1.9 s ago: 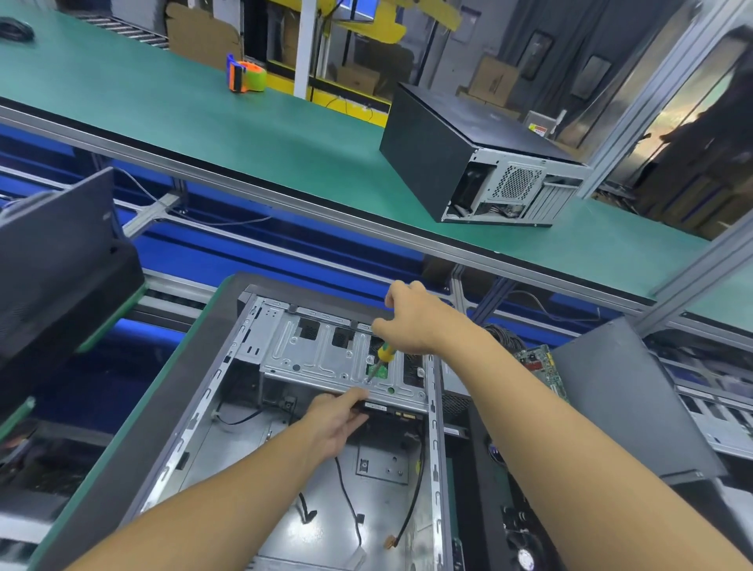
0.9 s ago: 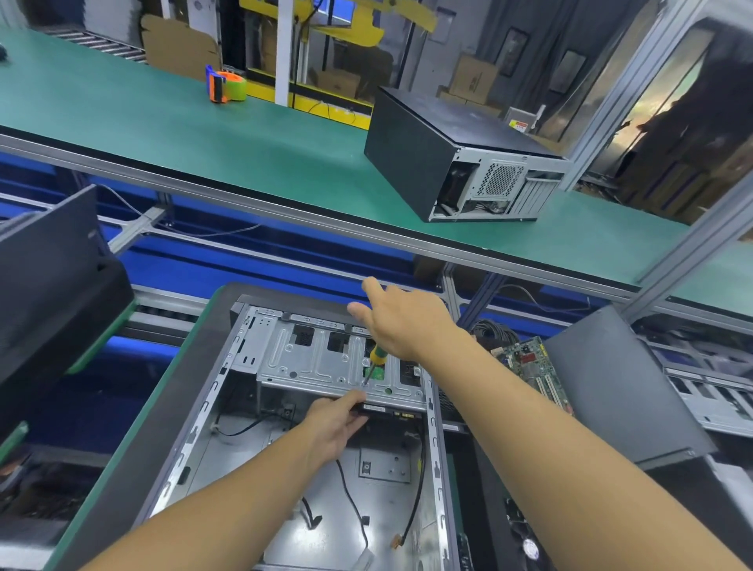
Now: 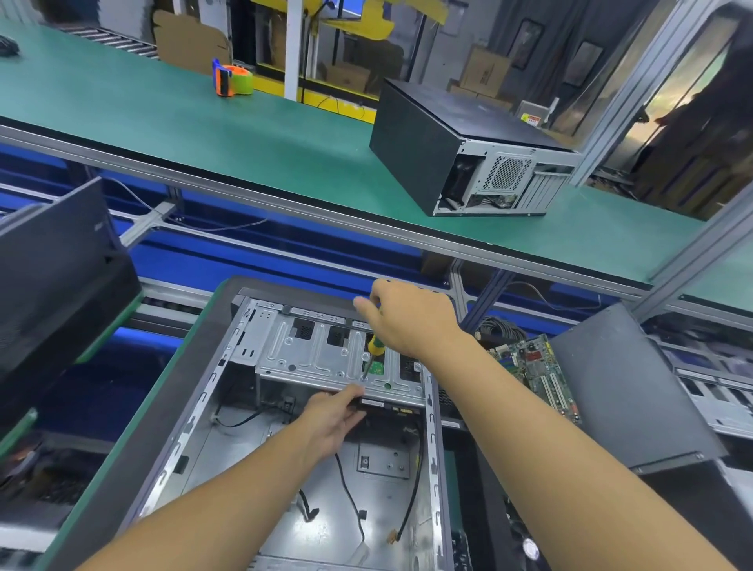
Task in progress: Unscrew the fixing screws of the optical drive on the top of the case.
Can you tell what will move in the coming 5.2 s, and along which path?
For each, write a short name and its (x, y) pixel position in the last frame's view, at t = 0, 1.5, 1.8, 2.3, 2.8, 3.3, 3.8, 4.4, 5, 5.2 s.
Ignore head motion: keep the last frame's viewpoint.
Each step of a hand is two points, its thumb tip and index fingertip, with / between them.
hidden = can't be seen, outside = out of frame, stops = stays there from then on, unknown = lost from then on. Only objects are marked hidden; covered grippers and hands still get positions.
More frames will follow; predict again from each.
green and yellow screwdriver: (375, 348) hidden hidden hidden hidden hidden hidden hidden hidden (518, 482)
left hand: (365, 393)/(357, 394) (367, 391)/(359, 398) (369, 391)/(357, 397) (370, 390)/(355, 399) (371, 392)/(356, 400) (370, 390)/(357, 398) (368, 391)/(358, 400) (377, 468)/(378, 471) (388, 467)/(386, 477) (387, 450)/(389, 458)
right hand: (364, 298)/(382, 304) (400, 318)/(388, 312) (377, 346)/(370, 349) (360, 375)/(362, 371) (370, 375)/(372, 376) (369, 379)/(361, 383) (373, 376)/(373, 374) (476, 484)/(472, 488) (481, 511)/(461, 510) (481, 411)/(468, 410)

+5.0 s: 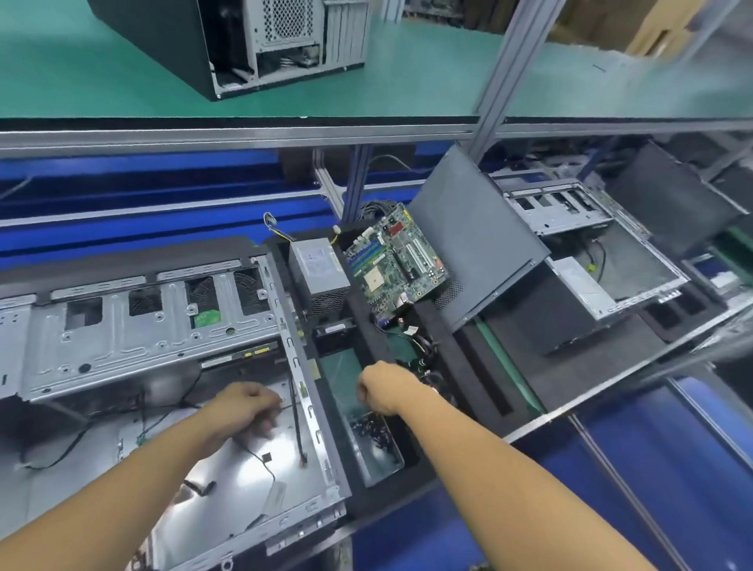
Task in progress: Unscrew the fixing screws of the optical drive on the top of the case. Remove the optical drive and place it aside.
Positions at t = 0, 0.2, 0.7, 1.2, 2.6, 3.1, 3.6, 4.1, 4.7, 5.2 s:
green and yellow screwdriver: hidden (392, 358) (232, 382) (197, 428) (170, 454) stops
drive with green circuit board: (211, 320) (211, 320) (211, 320) (211, 320) (234, 399) (179, 432) (399, 285) (356, 357) (347, 357) (355, 358)
left hand: (274, 403)/(276, 412) (263, 390)/(269, 395) (208, 372)/(204, 373) (190, 434)/(193, 441) (214, 389)/(218, 381) (166, 443)/(207, 411) (308, 285)/(291, 300) (321, 309)/(322, 319) (319, 315)/(326, 330) (274, 349)/(283, 357)
right hand: (378, 392)/(362, 399) (340, 310)/(328, 314) (235, 300)/(234, 295) (233, 393)/(221, 390) (221, 434)/(218, 427) (188, 467)/(196, 432) (430, 288)/(419, 288) (363, 342)/(373, 343) (355, 354)/(366, 328) (353, 315)/(355, 311)

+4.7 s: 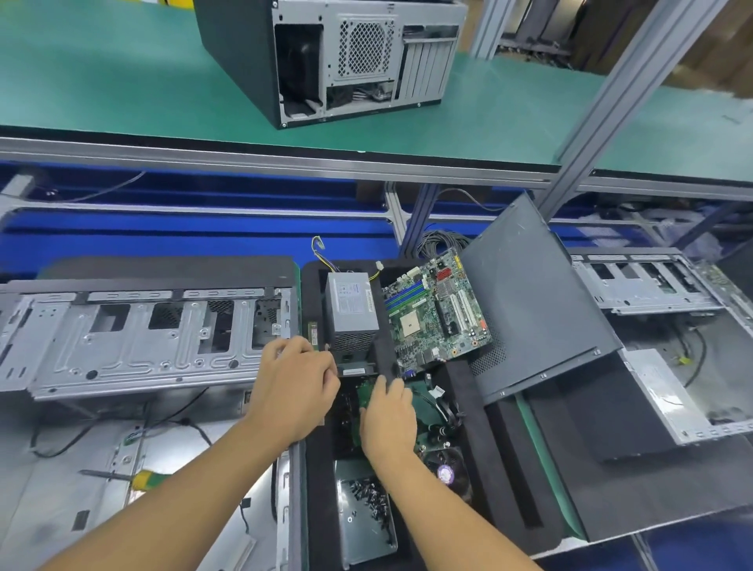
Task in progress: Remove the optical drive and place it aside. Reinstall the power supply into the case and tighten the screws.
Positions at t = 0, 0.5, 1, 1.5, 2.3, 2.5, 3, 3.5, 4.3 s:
green and yellow screwdriver: (140, 479) (140, 479) (151, 488) (140, 472) (160, 518) (301, 523) (650, 497) outside outside
left hand: (328, 365)/(332, 383) (264, 400)/(274, 408) (143, 482)/(164, 464) (168, 461)/(176, 450) (174, 434)/(191, 415) (229, 416)/(215, 395) (468, 424)/(483, 430) (600, 386)/(617, 389) (643, 354)/(658, 348)
right hand: (367, 407)/(385, 380) (369, 368)/(372, 364) (188, 518)/(206, 486) (147, 480)/(188, 453) (172, 519)/(186, 475) (291, 524)/(283, 478) (609, 488)/(591, 458) outside outside

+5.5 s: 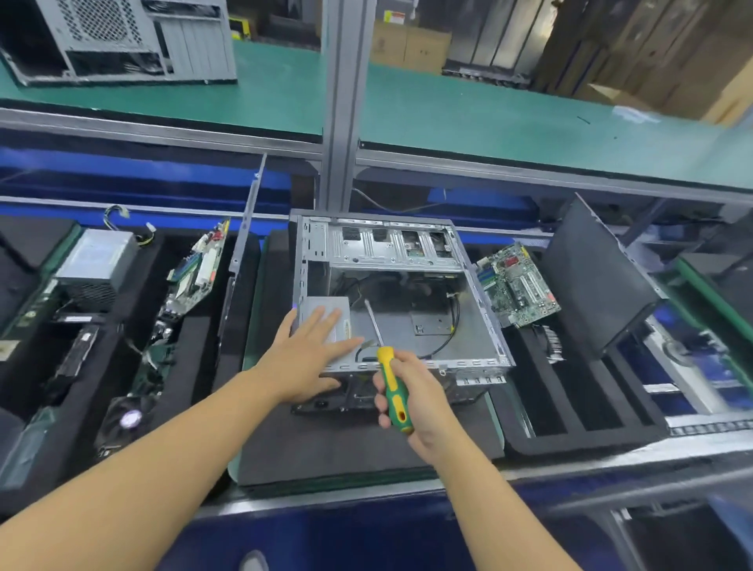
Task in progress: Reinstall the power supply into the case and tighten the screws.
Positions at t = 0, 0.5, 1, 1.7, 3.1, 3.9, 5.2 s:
green and yellow screwdriver: (387, 365) (369, 438) (365, 449) (359, 437) (368, 449) (360, 451) (358, 448)
left hand: (340, 378)/(361, 332) (343, 381)/(359, 348) (349, 379)/(361, 347) (351, 378)/(361, 347) (323, 379)/(348, 328) (317, 379)/(348, 328) (321, 384)/(348, 329)
right hand: (388, 365)/(375, 358) (370, 439)/(358, 429) (363, 444)/(345, 419) (358, 438)/(346, 418) (346, 468)/(364, 455) (361, 445)/(349, 461) (342, 463)/(352, 470)

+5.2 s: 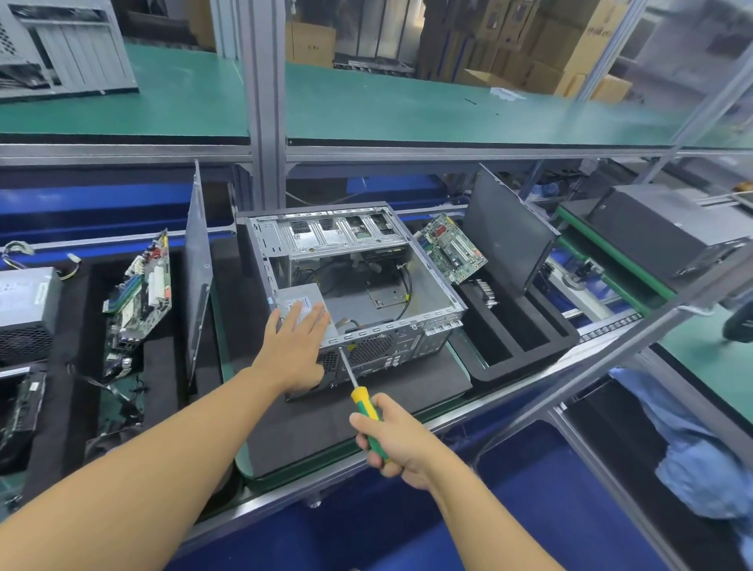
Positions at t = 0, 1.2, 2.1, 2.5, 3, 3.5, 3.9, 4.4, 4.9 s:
left hand: (312, 361)/(325, 308) (320, 365)/(326, 309) (317, 364)/(325, 310) (317, 365)/(325, 309) (317, 365)/(325, 309) (319, 363)/(325, 310) (335, 362)/(341, 374) (346, 354)/(350, 354) (342, 352)/(351, 353)
right hand: (353, 415)/(362, 420) (356, 421)/(372, 424) (362, 426)/(348, 433) (365, 414)/(350, 429) (360, 411)/(368, 415) (354, 417)/(370, 411) (360, 421)/(360, 410) (373, 416)/(356, 418) (361, 429)/(368, 411)

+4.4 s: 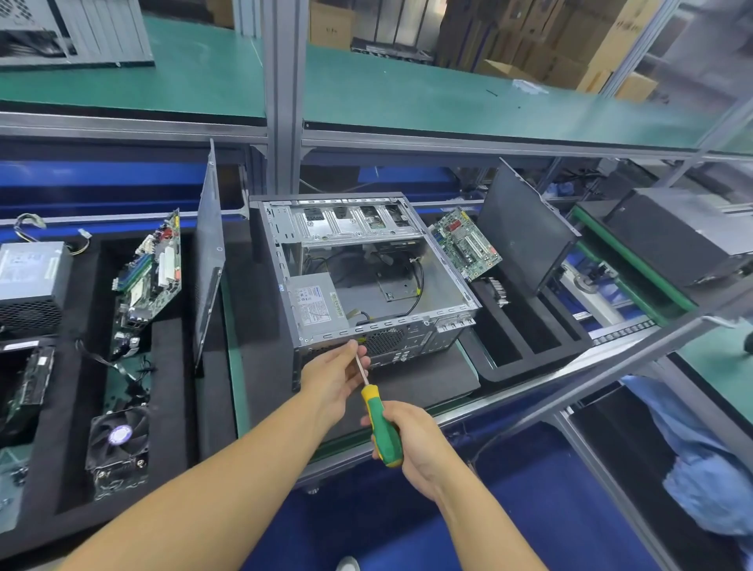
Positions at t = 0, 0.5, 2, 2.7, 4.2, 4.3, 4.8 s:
green and yellow screwdriver: (373, 400) (374, 401) (372, 398) (371, 399) (564, 333) (577, 332) (558, 315)
left hand: (357, 346)/(360, 347) (352, 344)/(361, 345) (350, 345)/(361, 345) (356, 340)/(366, 344) (489, 345)/(500, 350) (491, 337)/(500, 339) (502, 347)/(509, 356)
right hand: (381, 411)/(364, 412) (369, 423)/(376, 405) (377, 407)/(362, 414) (365, 416)/(370, 418) (557, 345)/(557, 347) (570, 346)/(571, 348) (553, 326)/(554, 329)

